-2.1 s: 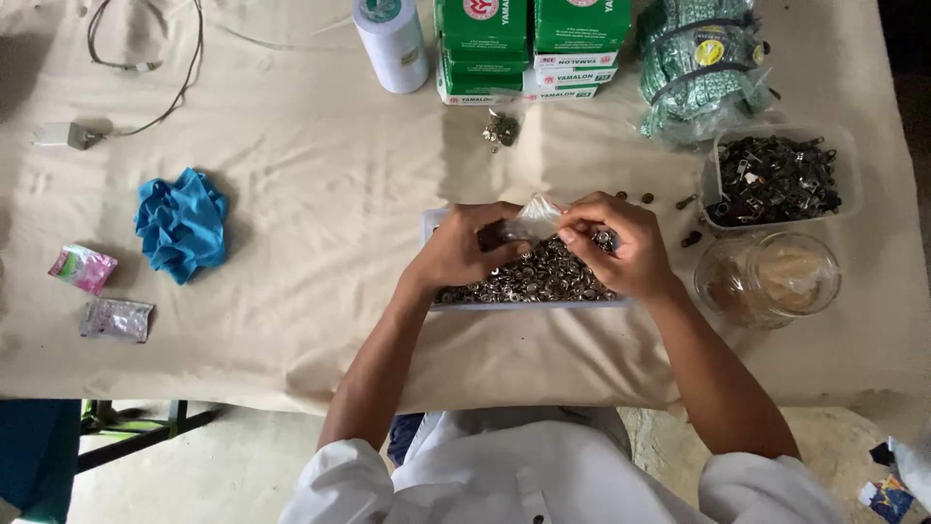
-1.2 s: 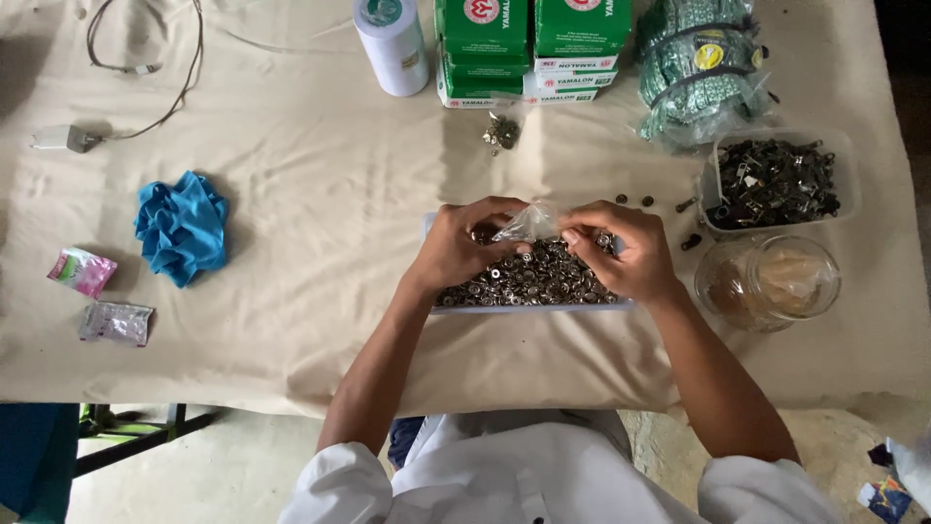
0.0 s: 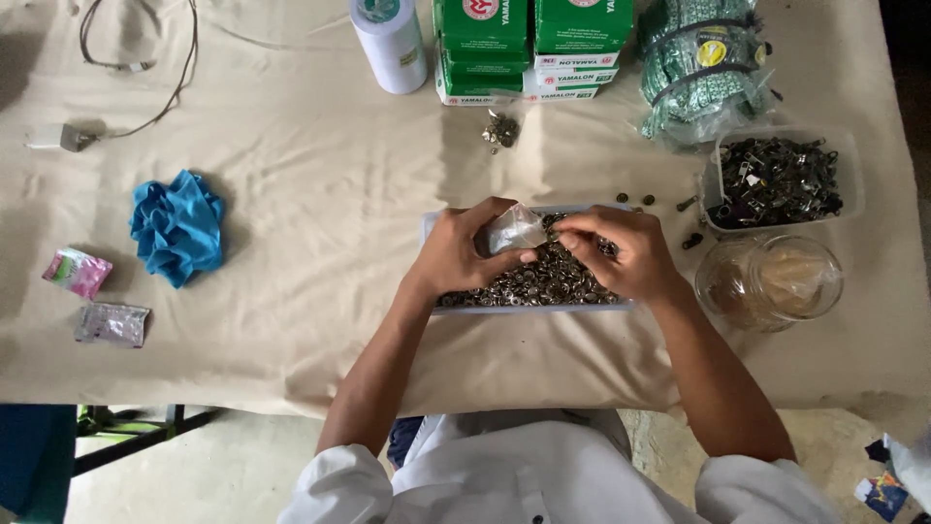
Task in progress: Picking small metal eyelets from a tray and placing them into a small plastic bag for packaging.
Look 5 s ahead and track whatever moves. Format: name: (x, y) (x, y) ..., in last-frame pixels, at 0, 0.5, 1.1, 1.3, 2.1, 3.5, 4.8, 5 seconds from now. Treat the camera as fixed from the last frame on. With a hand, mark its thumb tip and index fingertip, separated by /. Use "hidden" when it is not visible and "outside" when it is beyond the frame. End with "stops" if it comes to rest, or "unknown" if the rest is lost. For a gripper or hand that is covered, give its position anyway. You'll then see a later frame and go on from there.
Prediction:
small clear plastic bag: (514, 230) (498, 222) (503, 218) (499, 218) (492, 222) (507, 242) stops
left hand: (528, 260)/(521, 214) (520, 248)/(513, 211) (521, 245)/(520, 214) (518, 241)/(518, 213) (514, 234)/(512, 213) (533, 276)/(523, 224) (543, 278)/(524, 241) (538, 272)/(524, 231)
right hand: (565, 239)/(556, 231) (535, 271)/(528, 258) (560, 242)/(546, 238) (566, 244)/(553, 239) (561, 246)/(551, 224) (541, 246)/(547, 240) (542, 255)/(542, 249) (555, 246)/(547, 242)

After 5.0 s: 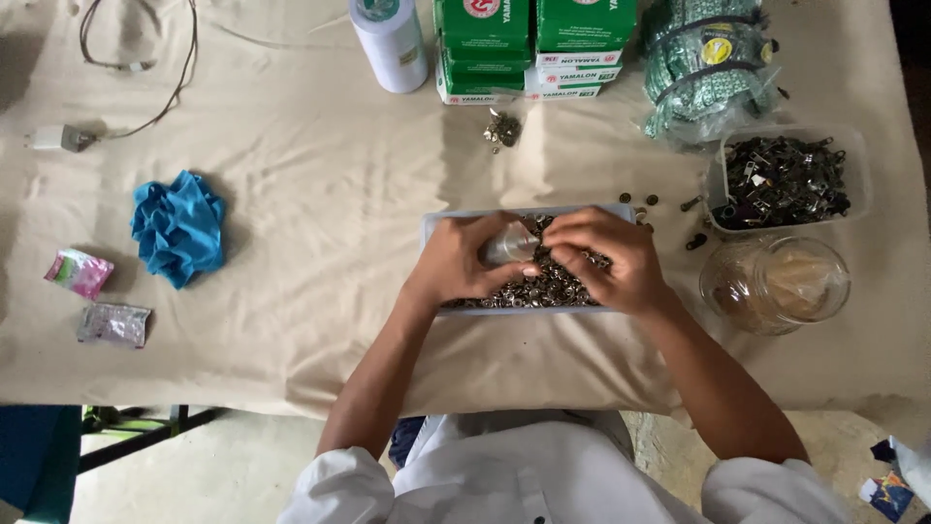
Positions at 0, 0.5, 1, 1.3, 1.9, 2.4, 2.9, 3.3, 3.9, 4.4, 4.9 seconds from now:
small clear plastic bag: (511, 245) (514, 203) (500, 206) (501, 215) (499, 225) (504, 232) (513, 251) (507, 237) (508, 211) stops
left hand: (538, 274)/(524, 232) (521, 234)/(511, 187) (515, 229)/(514, 180) (517, 239)/(520, 192) (521, 254)/(518, 203) (525, 255)/(521, 224) (535, 274)/(526, 247) (530, 264)/(526, 234) (520, 247)/(521, 197) (520, 240)/(513, 211) (525, 244)/(508, 230)
right hand: (555, 248)/(547, 244) (543, 254)/(531, 246) (542, 270)/(537, 255) (550, 265)/(540, 250) (559, 253)/(549, 244) (561, 237)/(555, 222) (549, 254)/(544, 243) (566, 232)/(555, 225) (554, 230)/(548, 221) (541, 273)/(539, 245) (544, 272)/(535, 252)

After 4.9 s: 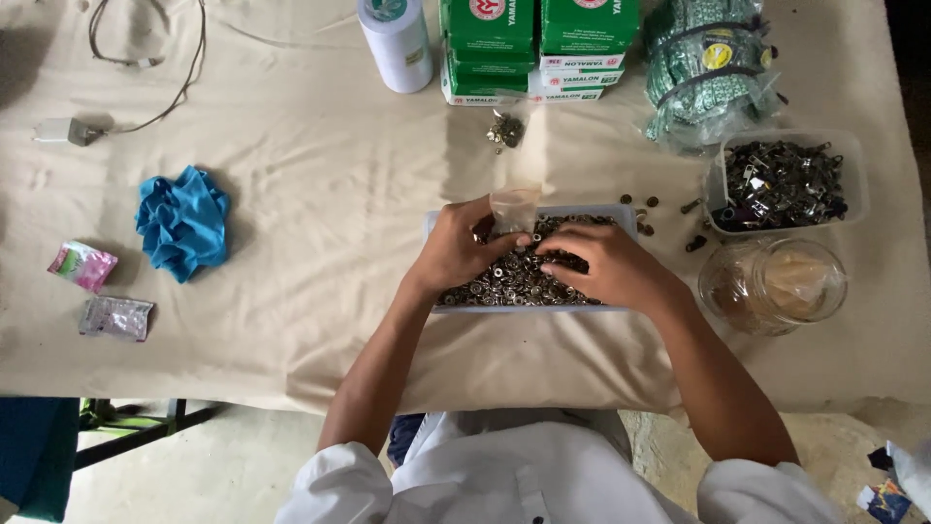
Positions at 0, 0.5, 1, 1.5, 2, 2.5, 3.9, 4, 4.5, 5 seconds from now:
small clear plastic bag: (514, 211) (516, 226) (516, 228) (517, 225) (517, 227) (517, 224) (520, 250) (520, 253) (498, 219) (519, 204)
left hand: (527, 242)/(511, 228) (525, 244)/(528, 205) (522, 236)/(531, 207) (522, 235)/(531, 208) (521, 236)/(528, 208) (521, 235)/(530, 209) (532, 259)/(547, 233) (531, 264)/(546, 235) (498, 216)/(517, 184) (524, 240)/(513, 177)
right hand: (545, 271)/(537, 251) (553, 249)/(541, 240) (559, 258)/(547, 243) (557, 252)/(545, 236) (560, 249)/(546, 236) (564, 234)/(550, 227) (559, 247)/(554, 234) (555, 250)/(551, 238) (564, 233)/(554, 227) (567, 254)/(558, 244)

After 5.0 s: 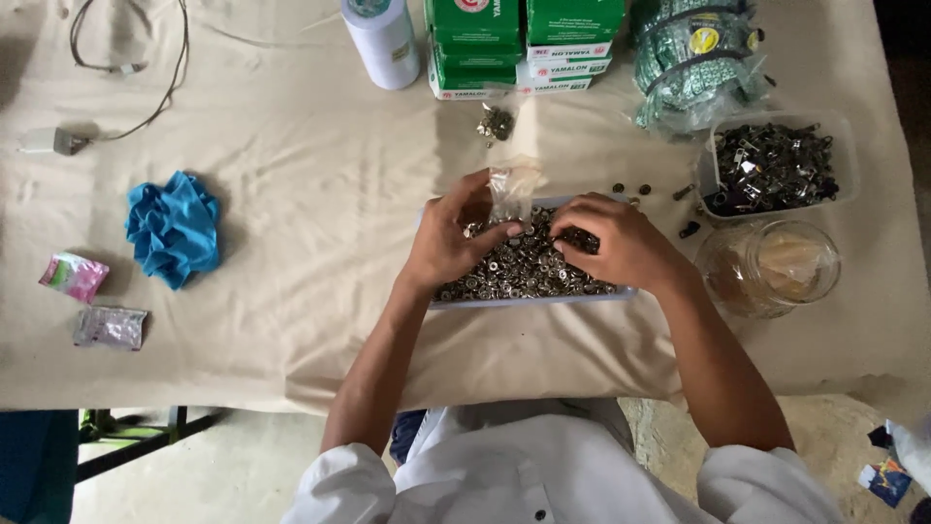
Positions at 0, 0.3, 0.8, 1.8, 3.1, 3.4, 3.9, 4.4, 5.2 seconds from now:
small clear plastic bag: (511, 195) (509, 194) (514, 196) (506, 181) (505, 208) (504, 200) (500, 196) (498, 190) (489, 193)
left hand: (518, 231)/(503, 167) (514, 227)/(504, 178) (520, 228)/(508, 183) (500, 205)/(497, 182) (522, 239)/(515, 223) (520, 229)/(514, 213) (527, 213)/(513, 203) (529, 215)/(503, 210) (513, 209)/(517, 179)
right hand: (561, 244)/(552, 234) (596, 190)/(594, 184) (640, 190)/(631, 186) (518, 261)/(513, 249) (704, 133)/(721, 129) (743, 132)/(762, 115) (633, 161)/(660, 115) (528, 268)/(530, 233) (560, 229)/(540, 221)

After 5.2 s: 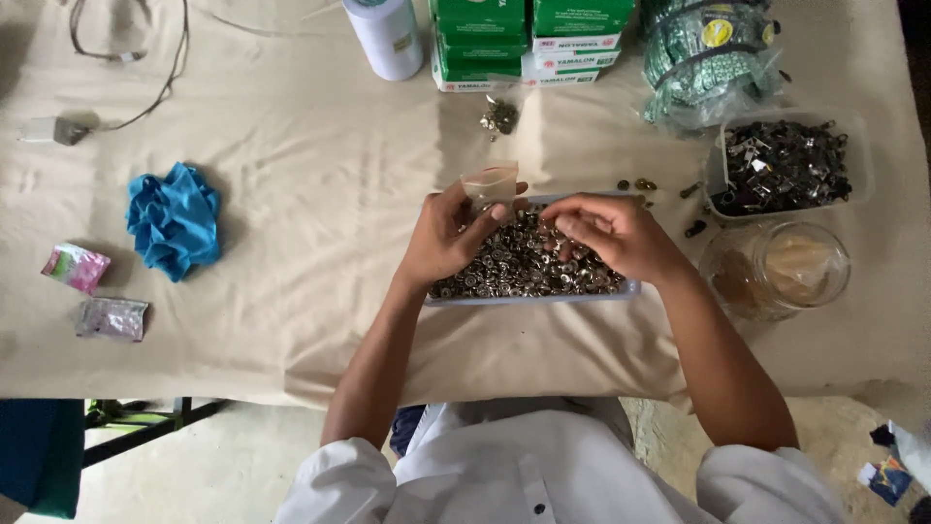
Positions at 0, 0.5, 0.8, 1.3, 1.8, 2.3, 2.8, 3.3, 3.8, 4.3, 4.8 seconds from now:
small clear plastic bag: (490, 191) (492, 187) (492, 189) (502, 210) (514, 232) (512, 232) (520, 206) (497, 196) (501, 203) (496, 193) (499, 191)
left hand: (515, 208)/(519, 177) (506, 199)/(508, 168) (497, 203)/(496, 167) (504, 215)/(513, 195) (520, 238)/(534, 218) (518, 242)/(532, 213) (522, 241)/(519, 200) (506, 211)/(508, 200) (524, 227)/(503, 221) (521, 216)/(506, 205) (519, 219)/(500, 215)
right hand: (563, 228)/(542, 220) (574, 237)/(552, 219) (555, 234)/(541, 222) (553, 231)/(542, 221) (558, 237)/(552, 224) (567, 229)/(559, 219) (559, 222)/(547, 215) (553, 222)/(545, 218) (550, 223)/(542, 216) (545, 227)/(537, 216) (535, 251)/(529, 236)

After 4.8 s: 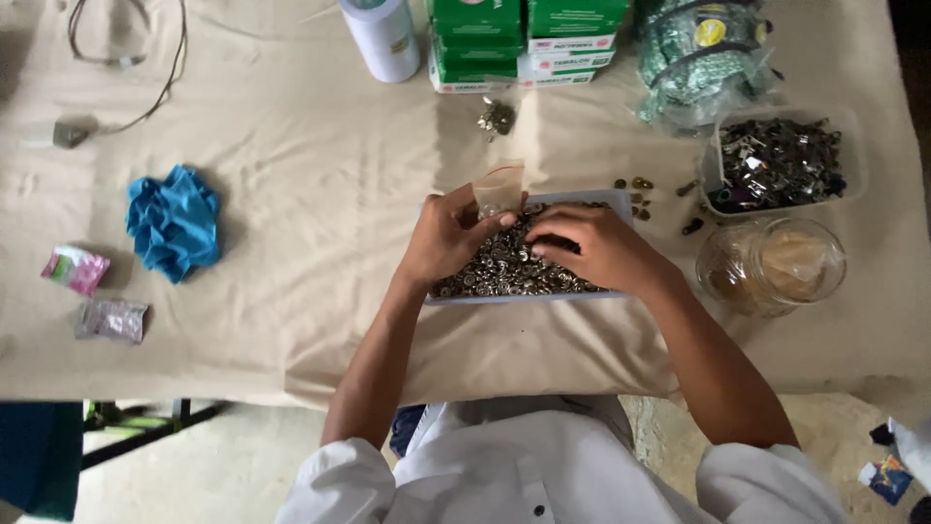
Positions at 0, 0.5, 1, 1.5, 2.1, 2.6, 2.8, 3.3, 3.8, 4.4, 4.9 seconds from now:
small clear plastic bag: (498, 191) (505, 196) (500, 198) (499, 211) (500, 212) (511, 224) (514, 232) (522, 222) (543, 219) (533, 217) (537, 209)
left hand: (517, 218)/(498, 214) (519, 222)/(494, 226) (508, 211)/(492, 220) (513, 233)/(515, 203) (511, 227)/(520, 205) (519, 241)/(523, 228) (523, 249)/(520, 242) (523, 247)/(532, 210) (526, 287)/(537, 203) outside (679, 423)/(744, 431)
right hand: (534, 250)/(527, 235) (551, 231)/(538, 229) (537, 254)/(535, 245) (543, 230)/(531, 228) (552, 228)/(540, 231) (556, 223)/(551, 212) (549, 228)/(538, 215) (550, 226)/(545, 217) (571, 206)/(564, 201) (559, 214)/(556, 212) (560, 209)/(558, 206)

